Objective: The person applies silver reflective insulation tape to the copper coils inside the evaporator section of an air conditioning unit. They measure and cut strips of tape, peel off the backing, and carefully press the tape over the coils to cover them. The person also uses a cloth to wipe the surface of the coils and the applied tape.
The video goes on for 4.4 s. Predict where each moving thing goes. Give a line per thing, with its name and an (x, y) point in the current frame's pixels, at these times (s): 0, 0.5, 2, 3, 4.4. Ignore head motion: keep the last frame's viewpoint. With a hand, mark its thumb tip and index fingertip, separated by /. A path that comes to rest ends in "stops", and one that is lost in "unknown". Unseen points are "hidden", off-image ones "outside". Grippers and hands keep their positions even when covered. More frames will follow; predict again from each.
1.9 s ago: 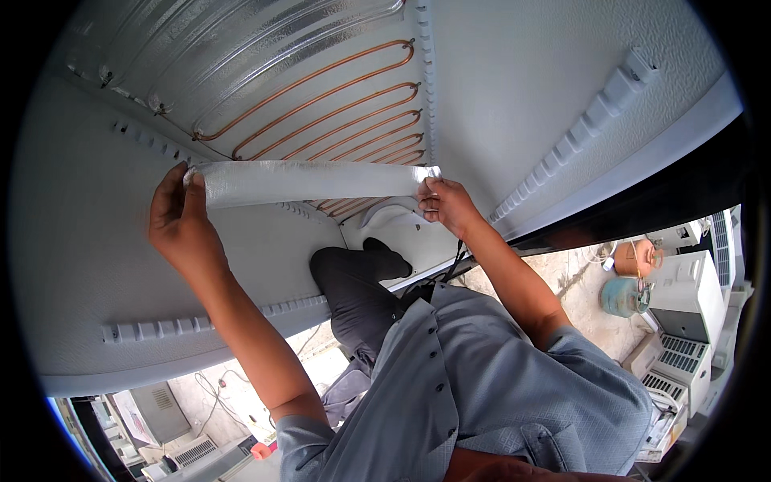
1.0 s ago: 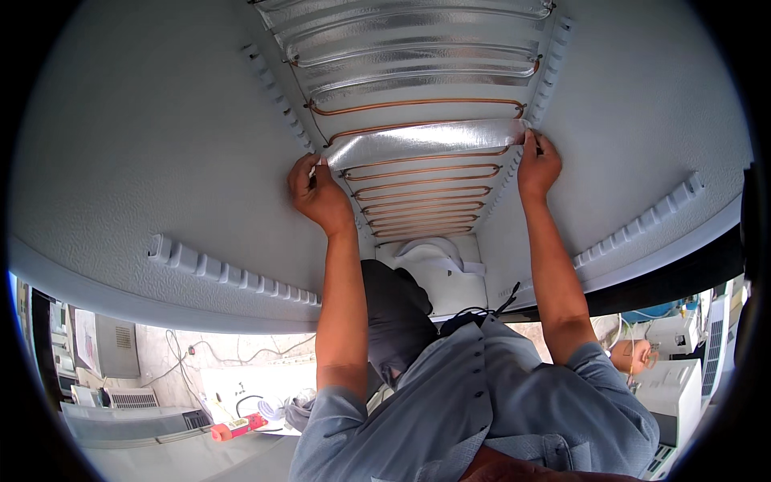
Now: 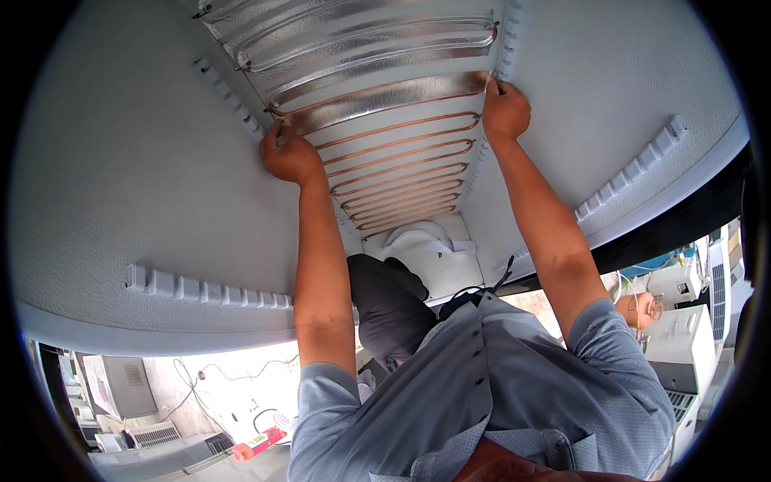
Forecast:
right hand: (489, 80)/(493, 86) (485, 73)/(492, 83) (482, 71)/(492, 79) (485, 71)/(494, 78) (452, 83)/(452, 72)

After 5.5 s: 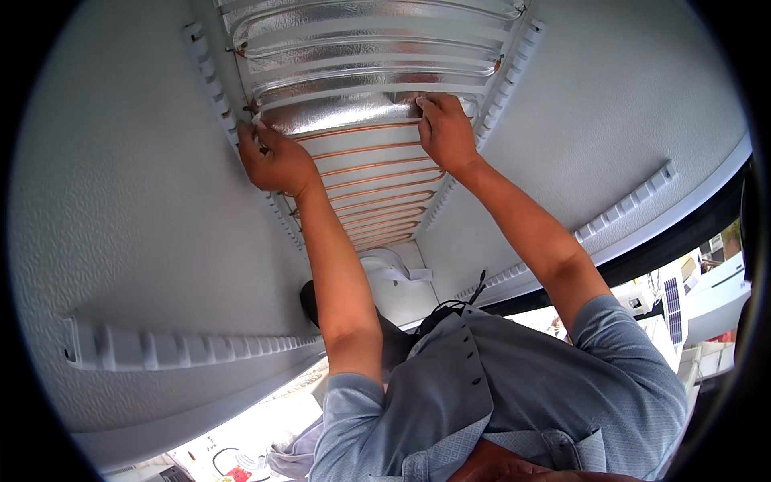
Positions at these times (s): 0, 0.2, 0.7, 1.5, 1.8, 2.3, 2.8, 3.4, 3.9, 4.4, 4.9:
silver foil tape strip: (361, 110) (363, 108) (362, 109) (355, 112) (353, 113) (359, 109) (377, 109) (365, 106) (380, 103) (388, 99) (403, 93)
left hand: (258, 125)/(246, 123) (256, 129)/(247, 126) (253, 125)/(248, 126) (302, 148)/(278, 154) (281, 127)/(280, 133) (273, 127)/(287, 135) (269, 131)/(283, 131) (265, 134)/(283, 134) (262, 134)/(274, 125) (258, 133)/(272, 120) (288, 133)/(285, 116)
right hand: (428, 116)/(423, 100) (432, 114)/(429, 96) (389, 120)/(382, 99) (375, 124)/(360, 102) (374, 123)/(361, 101) (379, 121)/(367, 100) (335, 128)/(321, 105) (299, 139)/(290, 117) (275, 139)/(274, 128) (286, 147)/(272, 124) (331, 136)/(320, 116)

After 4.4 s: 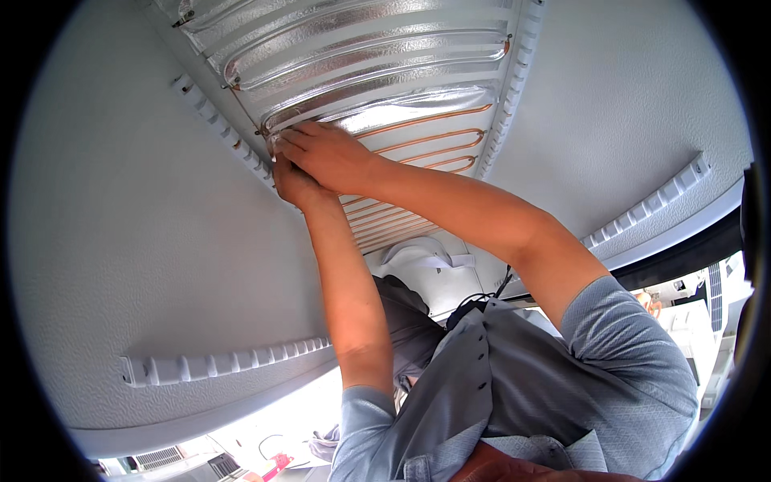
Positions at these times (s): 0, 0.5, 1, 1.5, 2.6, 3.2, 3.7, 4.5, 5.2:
silver foil tape strip: (377, 114) (385, 108) (400, 100) stops
left hand: (277, 150)/(289, 134) (303, 148)/(297, 132) (291, 151)/(277, 135) (352, 136)/(354, 113) (365, 114)/(366, 107) (355, 112)/(354, 111) (322, 120)/(323, 119) (352, 117)/(355, 112) (291, 133)/(291, 131)
right hand: (303, 162)/(286, 142) (346, 144)/(331, 127) (364, 128)/(354, 117) (403, 126)/(396, 110) (417, 108)/(413, 103) (426, 109)/(421, 102) (472, 98)/(468, 92) (382, 119)/(381, 114) (478, 97)/(472, 92)

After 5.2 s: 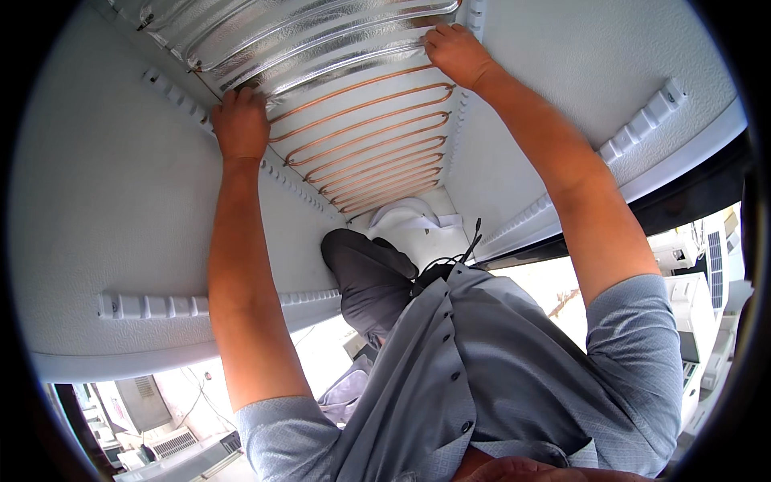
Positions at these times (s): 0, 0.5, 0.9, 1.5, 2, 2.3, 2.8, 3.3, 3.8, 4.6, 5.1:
gray cloth: (343, 395) (343, 395) (343, 395) (343, 395) (343, 395) (343, 395) (343, 395) (343, 395) (343, 395) (316, 413) (349, 232)
left hand: (258, 105)/(259, 103) (304, 87)/(302, 83) (295, 96)/(290, 92) (278, 96)/(275, 96) (252, 107)/(252, 106) (240, 110)/(242, 111) (291, 109)/(288, 83) (330, 145)/(310, 118) (362, 343)/(357, 335) (330, 432)/(323, 435) (369, 293)/(341, 280)
right hand: (442, 52)/(435, 48) (370, 77)/(368, 74) (314, 89)/(316, 82) (391, 62)/(385, 58) (445, 50)/(440, 47) (454, 55)/(452, 52) (436, 78)/(447, 46) (437, 111)/(445, 85) (430, 226)/(432, 221) (375, 255)/(370, 245) (368, 178)/(366, 170)

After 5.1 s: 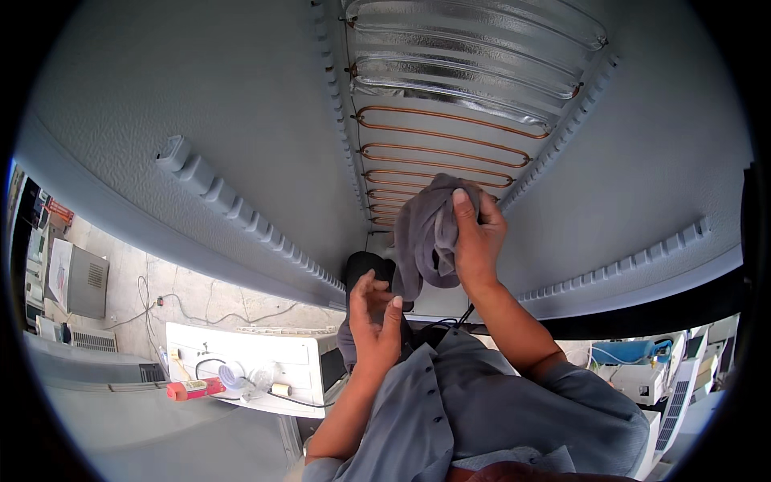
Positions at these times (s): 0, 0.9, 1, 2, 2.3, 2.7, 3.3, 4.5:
gray cloth: (430, 231) (390, 111) (399, 120) (463, 128) (461, 128) (516, 145) (491, 147) (529, 139)
left hand: (396, 297)/(375, 274) (401, 306)/(400, 303) (401, 305)/(400, 303) (400, 278)/(400, 275) (416, 233)/(416, 231) (258, 297)/(243, 277) (205, 203)/(92, 216) (199, 206)/(95, 222)
right hand: (455, 197)/(453, 190) (379, 112)/(360, 96) (391, 117)/(373, 98) (465, 112)/(465, 92) (468, 116)/(465, 100) (520, 131)/(535, 127) (533, 128)/(534, 137) (534, 132)/(544, 135)

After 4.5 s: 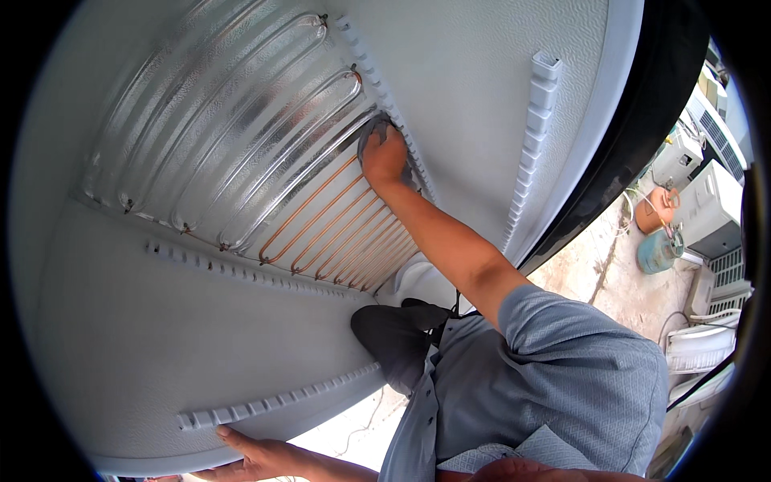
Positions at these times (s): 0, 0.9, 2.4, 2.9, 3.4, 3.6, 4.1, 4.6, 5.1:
gray cloth: (378, 140) (318, 208) (379, 197) (282, 223) (295, 273) (298, 273) (294, 275) (290, 278) (346, 322)
left hand: (221, 427)/(190, 468) (227, 431)/(195, 468) (221, 421)/(187, 461) (227, 425)/(193, 465) (232, 428)/(198, 467) (231, 430)/(197, 467) (233, 426)/(196, 462) (234, 425)/(195, 463) (293, 419)/(253, 458)
right hand: (374, 132)/(385, 122) (291, 191)/(301, 181) (370, 157)/(354, 141) (278, 235)/(276, 218) (269, 258)/(256, 250) (264, 259)/(249, 252) (269, 254)/(250, 250) (266, 254)/(252, 245) (340, 308)/(339, 299)

